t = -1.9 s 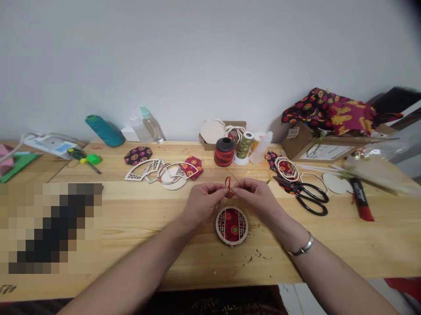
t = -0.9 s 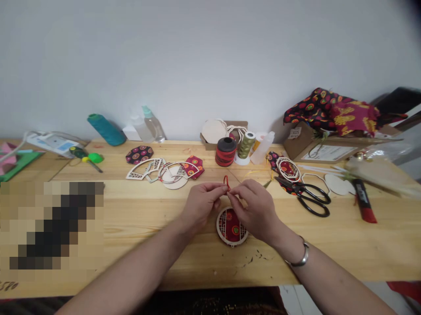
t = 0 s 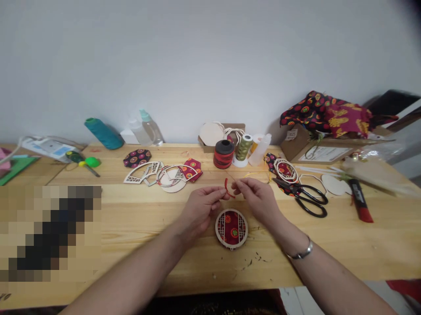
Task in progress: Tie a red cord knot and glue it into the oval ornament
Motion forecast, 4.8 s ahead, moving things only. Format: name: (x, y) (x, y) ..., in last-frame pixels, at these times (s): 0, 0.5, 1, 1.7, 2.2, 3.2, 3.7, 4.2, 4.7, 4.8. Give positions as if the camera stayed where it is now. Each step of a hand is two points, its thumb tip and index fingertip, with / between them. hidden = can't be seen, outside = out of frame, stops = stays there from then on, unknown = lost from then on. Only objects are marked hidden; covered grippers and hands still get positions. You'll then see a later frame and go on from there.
red cord: (226, 186) (232, 199) (234, 203) (239, 198) (229, 190) (236, 211) (236, 212) (237, 208) (234, 199) (234, 198)
left hand: (230, 190)/(230, 192) (237, 201)/(234, 207) (238, 200)/(234, 207) (234, 193)/(232, 186) (232, 193)/(230, 188) (243, 216)/(245, 215) (245, 216)/(246, 221) (239, 202)/(237, 208) (233, 204)/(241, 199) (231, 204)/(239, 202)
right hand: (236, 184)/(231, 190) (236, 198)/(224, 195) (238, 198)/(231, 201) (235, 188)/(236, 192) (231, 193)/(229, 195) (237, 217)/(224, 207) (237, 217)/(236, 212) (235, 199)/(238, 202) (234, 193)/(236, 195) (233, 193)/(236, 196)

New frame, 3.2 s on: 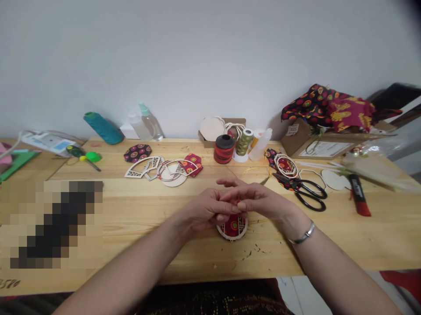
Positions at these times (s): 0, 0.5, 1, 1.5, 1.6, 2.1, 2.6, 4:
red cord: (236, 204) (235, 205) (236, 201) (234, 192) (234, 192) (229, 186) (228, 182) (234, 189)
left hand: (242, 209)/(244, 208) (244, 209)/(245, 214) (238, 196)/(236, 202) (232, 198)/(241, 193) (231, 198)/(239, 196) (225, 192)/(233, 189) (225, 185)/(229, 188) (229, 190)/(233, 196)
right hand: (236, 210)/(224, 201) (237, 210)/(236, 205) (235, 193)/(238, 195) (233, 187)/(236, 189) (233, 187)/(236, 189) (234, 184)/(237, 188) (268, 180)/(270, 187) (265, 141)/(278, 125)

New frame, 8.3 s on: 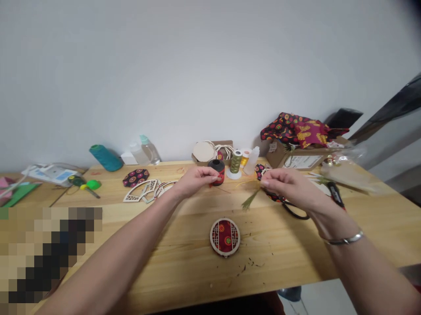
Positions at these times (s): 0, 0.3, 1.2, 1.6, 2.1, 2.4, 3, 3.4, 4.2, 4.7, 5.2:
red cord: (216, 179) (214, 179) (208, 196) (204, 196) (206, 196) (206, 198) (202, 190) (213, 192) (210, 194) (216, 197) (210, 194)
thin gold thread: (243, 180) (291, 178) hidden hidden hidden hidden (214, 192) (220, 187) (225, 190) (221, 193) (217, 196)
left hand: (220, 178)/(221, 179) (218, 175)/(220, 175) (209, 199)/(210, 197) (206, 200)/(209, 200) (206, 200)/(209, 200) (206, 201)/(210, 201) (206, 193)/(209, 193) (216, 195)/(219, 196) (213, 196)/(215, 198) (216, 200)/(220, 204) (213, 196)/(214, 197)
right hand: (260, 180)/(270, 190) (308, 174)/(315, 187) (284, 187)/(281, 189) (297, 187)/(294, 192) (279, 198)/(279, 201) (279, 195)/(278, 200) (220, 190)/(222, 195) (221, 187)/(223, 191) (236, 186)/(238, 192) (220, 197)/(212, 194) (223, 199)/(222, 205)

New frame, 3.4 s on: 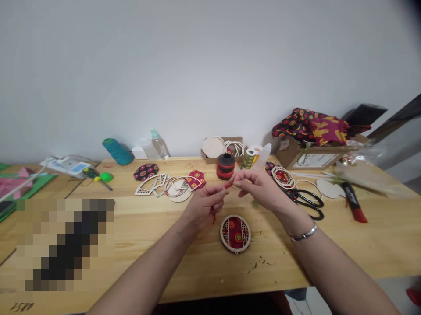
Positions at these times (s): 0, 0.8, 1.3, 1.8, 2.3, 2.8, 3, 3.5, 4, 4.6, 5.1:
red cord: (226, 187) (222, 189) (228, 193) (221, 189) (212, 182) (209, 181) (210, 181) (200, 179) (200, 179) (197, 179) (195, 177)
thin gold thread: (232, 183) (237, 186) (232, 189) (228, 191) (240, 179) (226, 184) hidden hidden hidden hidden hidden
left hand: (230, 191)/(231, 191) (225, 191)/(226, 194) (229, 195)/(232, 199) (225, 191)/(226, 193) (217, 183)/(216, 186) (214, 183)/(214, 186) (214, 183)/(214, 186) (205, 179)/(206, 182) (205, 179)/(205, 183) (202, 178)/(203, 181) (200, 177)/(201, 181)
right hand: (234, 182)/(235, 187) (247, 182)/(249, 189) (232, 193)/(222, 190) (234, 195)/(232, 201) (256, 179)/(252, 179) (238, 190)/(237, 192) (235, 191)/(235, 192) (219, 171)/(221, 175) (246, 107)/(246, 113) (232, 186)/(231, 186) (227, 138)/(225, 141)

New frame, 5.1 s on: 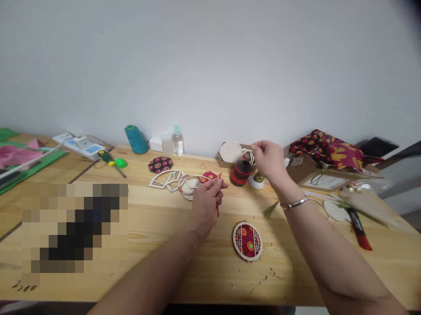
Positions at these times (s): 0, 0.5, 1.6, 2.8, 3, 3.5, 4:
red cord: (220, 179) (227, 183) (250, 206) (252, 213) (255, 215) (248, 203) (248, 202)
left hand: (226, 180)/(224, 183) (233, 185)/(231, 189) (252, 205)/(254, 209) (252, 215)/(250, 224) (256, 219)/(252, 229) (251, 205)/(248, 215) (252, 204)/(248, 210)
right hand: (253, 146)/(249, 149) (325, 153)/(326, 156) (262, 195)/(240, 190) (253, 204)/(252, 208) (253, 205)/(253, 208) (250, 202)/(248, 203) (249, 203)/(247, 204)

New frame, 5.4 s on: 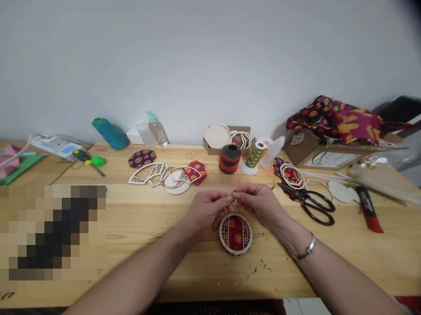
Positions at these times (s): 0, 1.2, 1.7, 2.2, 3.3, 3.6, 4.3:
left hand: (235, 196)/(234, 207) (228, 195)/(229, 199) (235, 201)/(237, 204) (232, 194)/(229, 201) (232, 194)/(230, 200) (229, 191)/(229, 195) (230, 193)/(231, 194)
right hand: (232, 195)/(232, 194) (232, 207)/(227, 204) (238, 193)/(236, 197) (234, 195)/(232, 193) (234, 195)/(231, 196) (233, 196)/(228, 194) (233, 199)/(227, 201)

